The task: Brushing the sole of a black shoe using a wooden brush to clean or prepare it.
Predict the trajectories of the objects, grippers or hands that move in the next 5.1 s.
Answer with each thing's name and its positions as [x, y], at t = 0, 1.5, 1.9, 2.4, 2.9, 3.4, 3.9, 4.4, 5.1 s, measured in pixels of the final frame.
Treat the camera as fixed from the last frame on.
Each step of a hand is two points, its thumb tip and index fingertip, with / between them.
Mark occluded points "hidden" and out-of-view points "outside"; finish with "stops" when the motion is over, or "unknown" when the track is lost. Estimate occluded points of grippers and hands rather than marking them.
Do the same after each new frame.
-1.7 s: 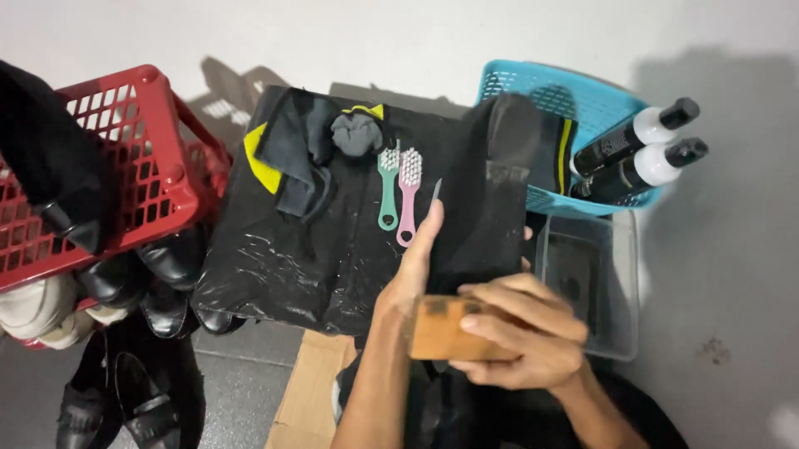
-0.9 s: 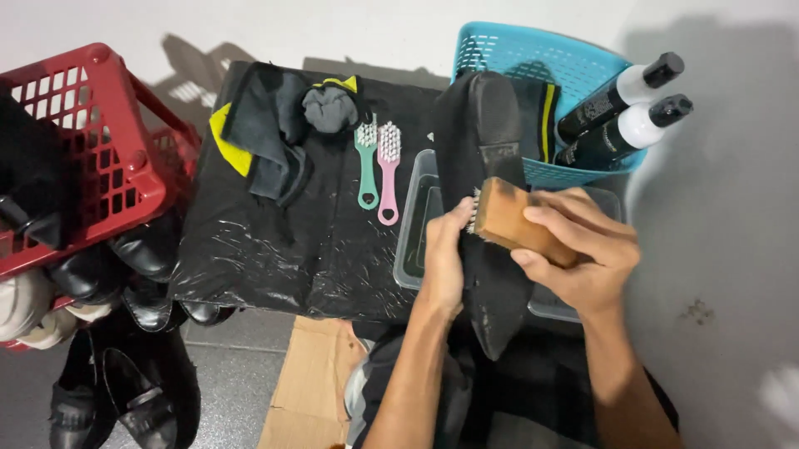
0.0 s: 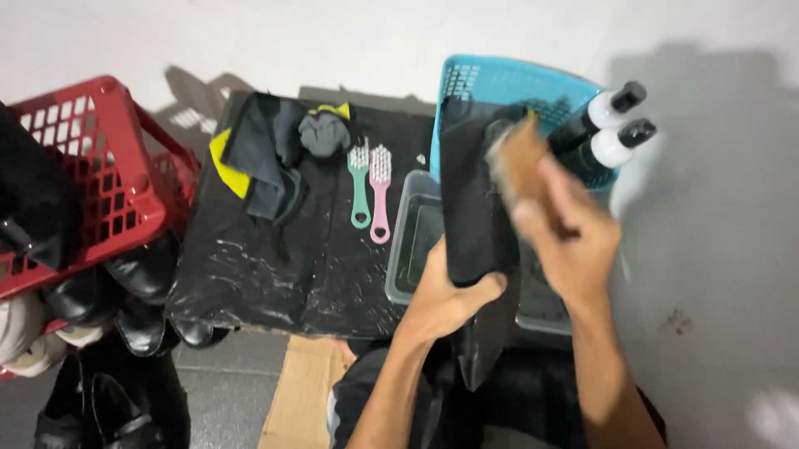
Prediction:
black pointed flat shoe: [481, 231] [498, 262] [489, 266] [490, 262] [494, 270] [482, 270] [441, 237] [451, 244] [455, 246]
wooden scrub brush: [524, 168] [531, 171] [529, 183] [546, 178] [558, 163] [529, 208] [468, 293] [479, 294] [461, 304]
left hand: [499, 279]/[492, 239] [493, 295]/[489, 249] [487, 303]/[487, 263] [482, 301]/[480, 265] [492, 309]/[495, 272] [487, 279]/[474, 233] [378, 218]/[426, 213] [413, 196]/[444, 198] [434, 219]/[462, 232]
right hand: [522, 196]/[546, 161] [523, 200]/[535, 170] [526, 199]/[545, 168] [538, 205]/[560, 168] [538, 202]/[562, 164] [526, 233]/[526, 188] [474, 312]/[460, 270] [454, 322]/[464, 258] [423, 347]/[462, 264]

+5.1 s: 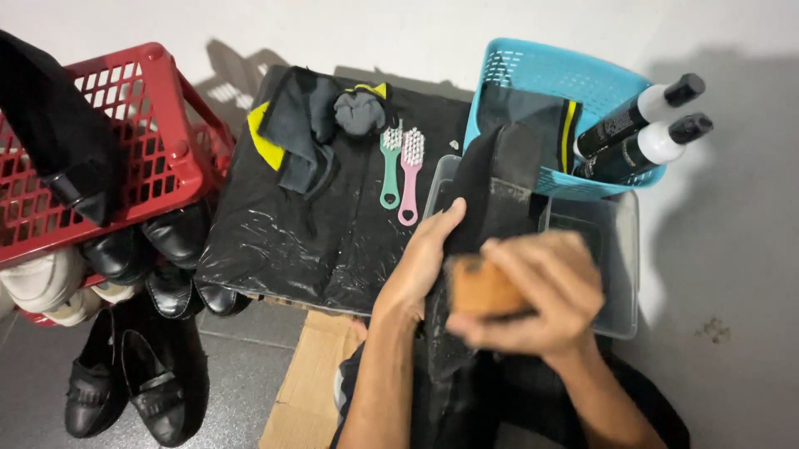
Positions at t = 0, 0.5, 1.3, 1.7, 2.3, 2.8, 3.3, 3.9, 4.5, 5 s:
black pointed flat shoe: [484, 231] [497, 234] [488, 229] [487, 218] [483, 214] [468, 214] [484, 213] [469, 201] [474, 200] [479, 199]
wooden scrub brush: [489, 287] [560, 236] [549, 246] [544, 248] [537, 258] [500, 281] [507, 276] [498, 266] [513, 245] [519, 251]
left hand: [466, 201]/[492, 217] [478, 202]/[491, 203] [460, 211]/[446, 198] [467, 203]/[474, 173] [459, 202]/[472, 175] [438, 213]/[419, 200] [466, 190]/[450, 171] [444, 186]/[427, 175] [442, 191]/[433, 176] [444, 201]/[444, 175]
right hand: [447, 326]/[493, 247] [518, 263]/[567, 205] [511, 273]/[552, 211] [509, 276]/[550, 212] [500, 289]/[543, 218] [465, 317]/[507, 241] [474, 302]/[516, 240] [467, 291]/[501, 230] [482, 275]/[521, 214] [484, 276]/[523, 216]

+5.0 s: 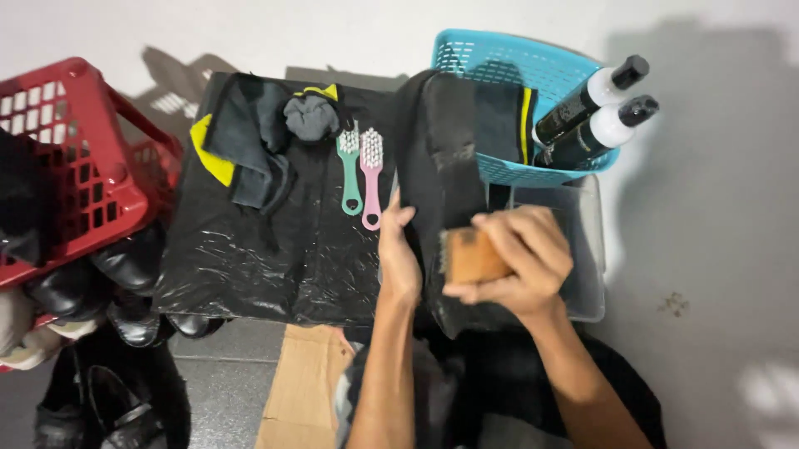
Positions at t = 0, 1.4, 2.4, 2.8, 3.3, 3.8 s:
black pointed flat shoe: [442, 197] [451, 239] [493, 228] [494, 239] [457, 230] [443, 215]
wooden scrub brush: [479, 254] [509, 242] [556, 199] [550, 188] [519, 217] [512, 235]
left hand: [406, 204]/[405, 175] [457, 297]/[439, 210] [504, 287]/[494, 224] [508, 293]/[500, 229] [486, 267]/[464, 212] [467, 223]/[449, 198]
right hand: [446, 284]/[481, 217] [474, 264]/[510, 212] [523, 210]/[564, 172] [514, 198]/[556, 159] [499, 230]/[518, 188] [485, 265]/[504, 204]

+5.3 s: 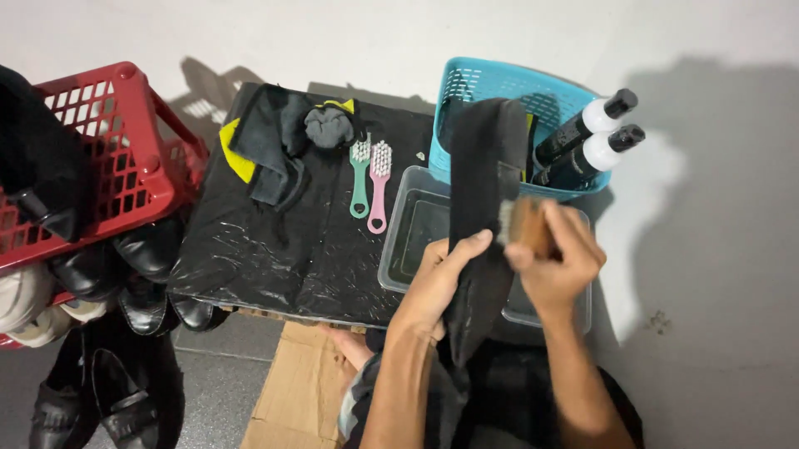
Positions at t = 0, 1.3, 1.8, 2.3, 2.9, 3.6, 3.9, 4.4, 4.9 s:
black pointed flat shoe: [482, 221] [429, 213] [434, 203] [449, 225] [466, 199] [450, 217] [459, 212] [450, 218] [463, 208]
wooden scrub brush: [529, 228] [459, 266] [471, 232] [480, 206] [504, 176] [482, 191] [492, 182] [486, 190] [518, 174]
left hand: [488, 233]/[477, 260] [431, 189]/[446, 214] [442, 201]/[449, 217] [436, 207]/[423, 195] [452, 184]/[444, 158] [432, 200]/[436, 178] [439, 205]/[444, 184] [432, 205]/[438, 182] [437, 195]/[444, 173]
right hand: [502, 250]/[538, 206] [426, 276]/[459, 224] [436, 250]/[472, 195] [454, 220]/[478, 170] [487, 188]/[504, 148] [470, 207]/[475, 170] [480, 192]/[488, 154] [470, 207]/[475, 168] [495, 193]/[510, 155]

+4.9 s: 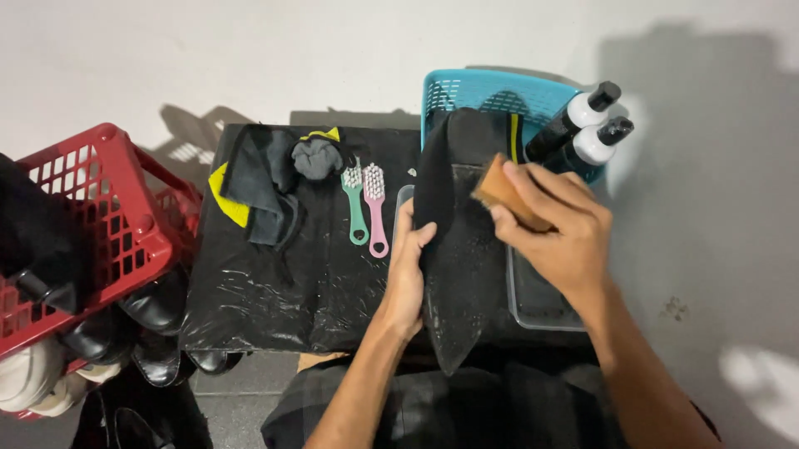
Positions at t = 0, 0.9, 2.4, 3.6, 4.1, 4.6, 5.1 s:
black pointed flat shoe: [459, 231] [432, 201] [415, 227] [424, 226] [414, 223] stops
wooden scrub brush: [509, 193] [414, 306] [391, 321] [397, 306] [424, 268] [446, 237] [404, 302]
left hand: [432, 223]/[434, 197] [381, 200]/[400, 186] [395, 211]/[411, 206] [387, 216]/[393, 214] [387, 223]/[414, 220] [393, 218]/[420, 216] [394, 200]/[400, 204]
right hand: [489, 214]/[499, 177] [402, 317]/[394, 289] [374, 339]/[377, 314] [446, 278]/[425, 275] [422, 282]/[424, 268] [434, 246]/[442, 255] [399, 316]/[396, 288]

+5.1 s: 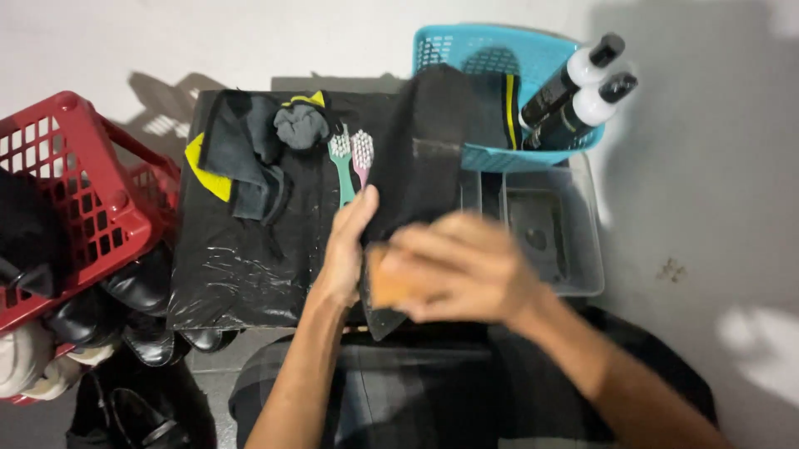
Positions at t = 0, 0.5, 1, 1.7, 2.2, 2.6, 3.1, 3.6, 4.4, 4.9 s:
black pointed flat shoe: [415, 193] [355, 166] [377, 169] [382, 175] [397, 175] [430, 202] [444, 219] [440, 218] [394, 179] [393, 185]
wooden scrub brush: [406, 277] [494, 166] [561, 241] [539, 219] [592, 187] [528, 145] [491, 143] [504, 112] [397, 247] [393, 291]
left hand: [393, 168]/[399, 174] [306, 177]/[376, 165] [330, 178]/[363, 164] [348, 182]/[362, 170] [375, 223]/[392, 186] [414, 271]/[450, 235] [413, 282]/[423, 241] [420, 275]/[427, 233] [351, 191]/[388, 188] [359, 174]/[402, 174]
right hand: [400, 292]/[397, 263] [481, 187]/[490, 135] [544, 233]/[558, 201] [519, 221]/[538, 206] [595, 173]/[570, 176] [524, 168]/[532, 118] [505, 161]/[512, 132] [492, 143]/[500, 113] [408, 268]/[388, 230] [388, 309]/[377, 261]

